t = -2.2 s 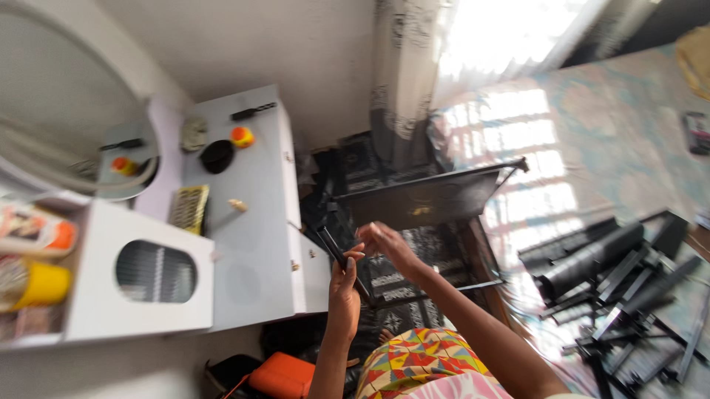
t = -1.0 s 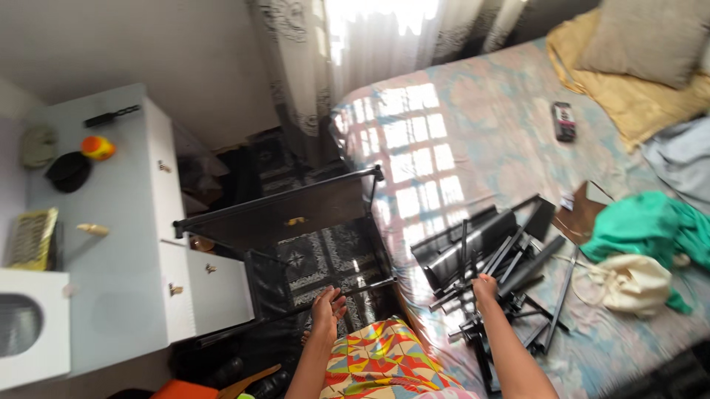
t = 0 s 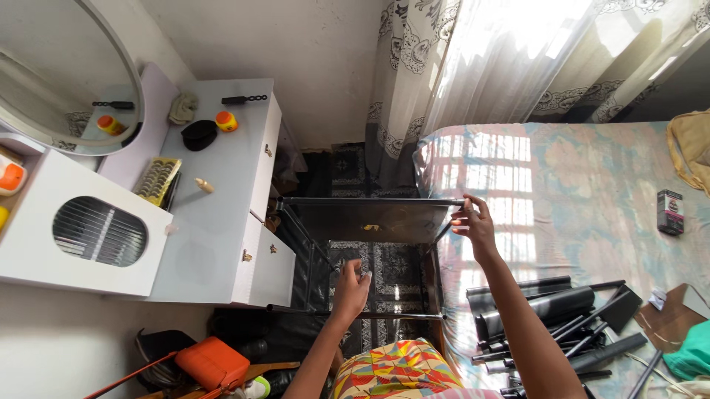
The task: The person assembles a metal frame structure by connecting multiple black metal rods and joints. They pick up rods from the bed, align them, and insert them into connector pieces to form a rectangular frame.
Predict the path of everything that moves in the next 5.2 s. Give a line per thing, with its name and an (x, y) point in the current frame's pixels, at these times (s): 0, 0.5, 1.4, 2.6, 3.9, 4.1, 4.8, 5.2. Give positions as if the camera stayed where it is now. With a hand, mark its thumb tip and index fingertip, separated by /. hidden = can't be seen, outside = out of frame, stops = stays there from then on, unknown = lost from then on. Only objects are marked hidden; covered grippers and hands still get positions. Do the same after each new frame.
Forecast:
black metal rack frame: (372, 272) (363, 270) (350, 275) (357, 282) (373, 279) (378, 283) (370, 300) (364, 275)
black fabric shelf panel with gold logo: (369, 221) (369, 222) (346, 210) (325, 220) (331, 269) (332, 263) (301, 272) (356, 210)
long black metal rod: (372, 201) (373, 203) hidden (326, 203) hidden hidden (316, 262) (357, 193)
black corner connector piece: (467, 204) (468, 207) (477, 219) (430, 231) (485, 292) (501, 330) hidden hidden
black connector with short rod: (280, 204) (288, 204) (249, 217) (230, 203) hidden hidden (204, 312) (264, 204)
left hand: (370, 274)/(361, 261) (286, 207)/(288, 197) (242, 207)/(244, 202) (439, 229)/(446, 235) (441, 208)/(434, 220) (441, 208)/(435, 221) (448, 242)/(443, 239) (372, 280)/(370, 267)
right hand: (469, 203)/(466, 198) (467, 205)/(462, 203) (477, 209)/(474, 209) (430, 225)/(424, 236) (495, 276)/(490, 280) (512, 314)/(505, 317) (432, 247)/(442, 230) (437, 227)/(443, 222)

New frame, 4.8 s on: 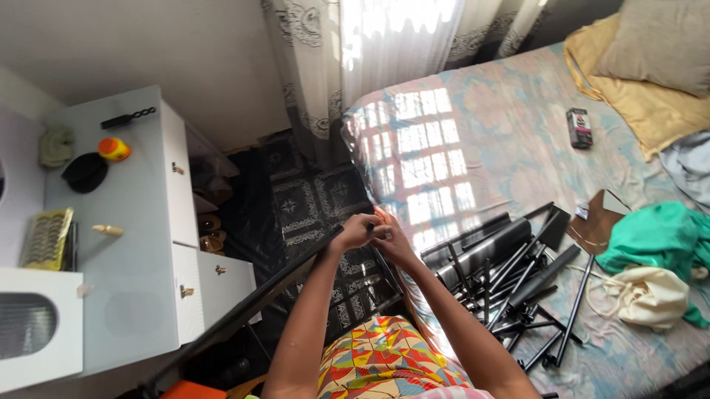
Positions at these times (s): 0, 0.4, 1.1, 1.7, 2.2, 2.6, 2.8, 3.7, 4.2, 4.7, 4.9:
black metal rack frame: (327, 310) (319, 284) (302, 301) (277, 317) (270, 308) (279, 306) (268, 316) (267, 288) (290, 286) (290, 292) (300, 296)
black fabric shelf panel with gold logo: (250, 305) (289, 222) (289, 222) (262, 236) (286, 267) (294, 247) (298, 294) (406, 244) (481, 247) (412, 218) (412, 218)
long black metal rod: (261, 290) (283, 206) (283, 206) (273, 213) (287, 226) (296, 232) (296, 242) (281, 231) (283, 243) (273, 226) (292, 230)
black connector with short rod: (146, 390) (184, 248) (184, 248) (186, 273) (181, 243) (195, 231) (195, 227) hidden hidden hidden hidden
left hand: (387, 227)/(383, 224) (316, 296)/(314, 281) (235, 353)/(231, 349) (232, 379)/(236, 368) (203, 309)/(185, 306) (188, 251)/(188, 239) (189, 249)/(190, 241) (168, 256)/(169, 242) (188, 253)/(177, 250) (190, 257)/(174, 249) (183, 258)/(176, 246)
right hand: (376, 236)/(382, 215) (377, 213)/(381, 206) (362, 208)/(397, 192) (258, 229)/(246, 215) (247, 243)/(255, 227) (258, 247)/(272, 238) (248, 250)/(260, 252) (433, 244)/(438, 239) (502, 235)/(500, 234) (330, 207)/(330, 190) (290, 243)/(283, 226)

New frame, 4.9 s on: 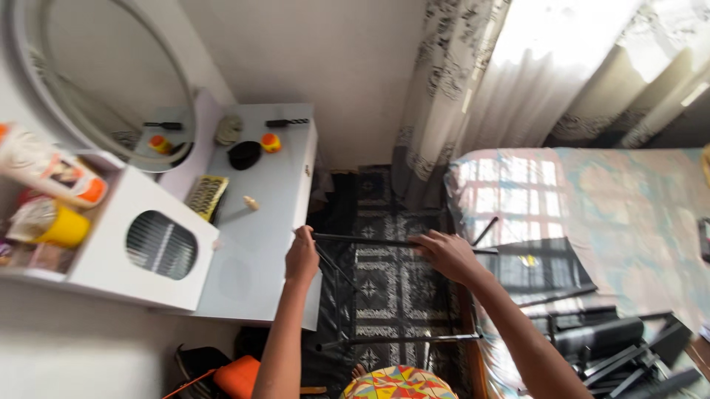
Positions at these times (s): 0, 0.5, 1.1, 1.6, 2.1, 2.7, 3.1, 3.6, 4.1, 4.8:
black metal rack frame: (399, 305) (387, 305) (384, 306) (388, 297) (389, 300) (378, 296) (374, 291) (380, 297) (380, 324) (367, 306)
long black metal rod: (403, 244) (407, 262) (397, 273) (408, 254) (398, 268) (387, 347) (467, 302) (544, 292) (552, 261) (552, 261)
black connector with short rod: hidden hidden hidden hidden hidden hidden (307, 224) (311, 228) (325, 255) (319, 237)
left hand: (310, 240)/(308, 228) (308, 234)/(311, 228) (314, 227)/(318, 221) (311, 224)/(314, 217) (315, 223)/(315, 221) (300, 225)/(299, 218) (308, 227)/(305, 217) (315, 228)/(309, 226) (332, 257)/(330, 251) (319, 240)/(321, 236)
right hand: (415, 252)/(410, 236) (427, 269)/(413, 270) (410, 290)/(409, 278) (406, 260)/(409, 253) (392, 261)/(384, 276) (398, 338)/(399, 368) (461, 320)/(465, 314) (543, 281)/(560, 276) (312, 262)/(323, 247) (316, 232)/(317, 227)

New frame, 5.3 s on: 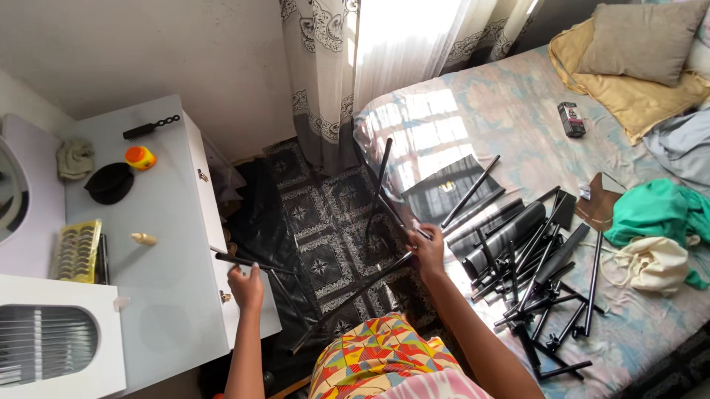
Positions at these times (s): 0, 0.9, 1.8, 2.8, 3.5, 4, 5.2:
black metal rack frame: (333, 275) (351, 254) (342, 255) (357, 284) (361, 254) (358, 246) (348, 238)
black connector with short rod: (419, 232) (464, 210) stops
left hand: (257, 261)/(242, 262) (271, 335)/(306, 320) (247, 344)/(279, 357) (251, 365)/(259, 332) (349, 331)/(362, 339) (338, 332)/(351, 339) (333, 299)/(322, 308)
right hand: (412, 231)/(421, 225) (479, 210)/(483, 204) (424, 208)/(421, 206) (438, 160)/(440, 183) (480, 149)/(463, 154) (459, 203)/(437, 214) (430, 265)/(435, 288)

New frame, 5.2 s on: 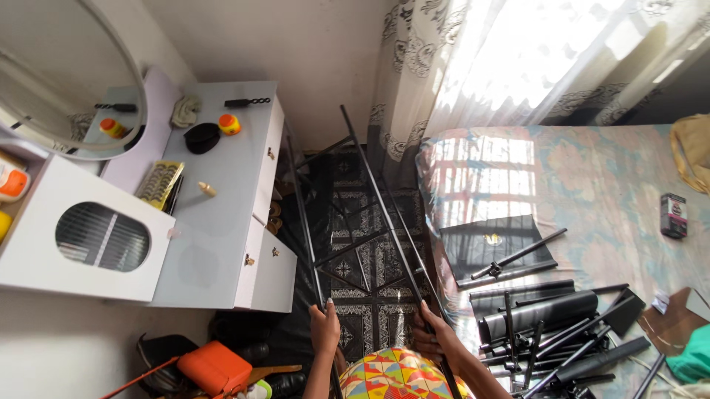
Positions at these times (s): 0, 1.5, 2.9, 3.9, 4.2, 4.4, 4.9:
black metal rack frame: (361, 249) (371, 282) (367, 271) (371, 264) (377, 262) (374, 256) (374, 278)
black metal rod: (435, 338) outside outside (582, 378) (591, 386) (591, 386) hidden
left hand: (330, 300)/(318, 305) (407, 266)/(397, 293) (384, 255)/(380, 281) (393, 260)/(382, 284) (402, 261)/(390, 284) (405, 271)/(394, 288) (417, 335)/(401, 337)
right hand: (427, 303)/(423, 327) outside outside (547, 351)/(562, 354) (461, 343)/(451, 341) (441, 316)/(426, 319) (416, 269)/(416, 256)

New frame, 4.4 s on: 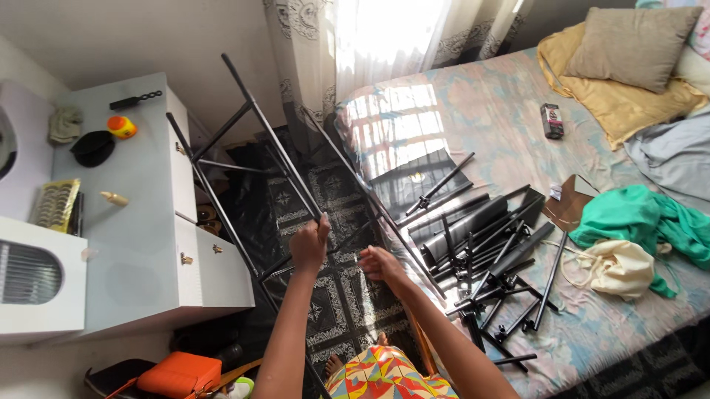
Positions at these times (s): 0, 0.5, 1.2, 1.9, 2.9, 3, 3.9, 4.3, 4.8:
black metal rack frame: (294, 211) (297, 229) (315, 257) (299, 281) (298, 285) (309, 277) (301, 259) (299, 268) (297, 246)
left hand: (324, 215)/(321, 235) (348, 266)/(336, 274) (356, 331)/(347, 337) (345, 325)/(330, 344) (244, 271)/(252, 289) (250, 268)/(248, 285) (319, 232)/(347, 242) (312, 218)/(328, 226) (326, 204)/(338, 216)
right hand: (372, 249)/(361, 257) (331, 209)/(331, 199) (327, 243)/(336, 261) (326, 257)/(319, 262) (433, 298)/(428, 311) (438, 297)/(430, 308) (361, 310)/(363, 320) (377, 343)/(366, 352) (391, 338)/(392, 359)

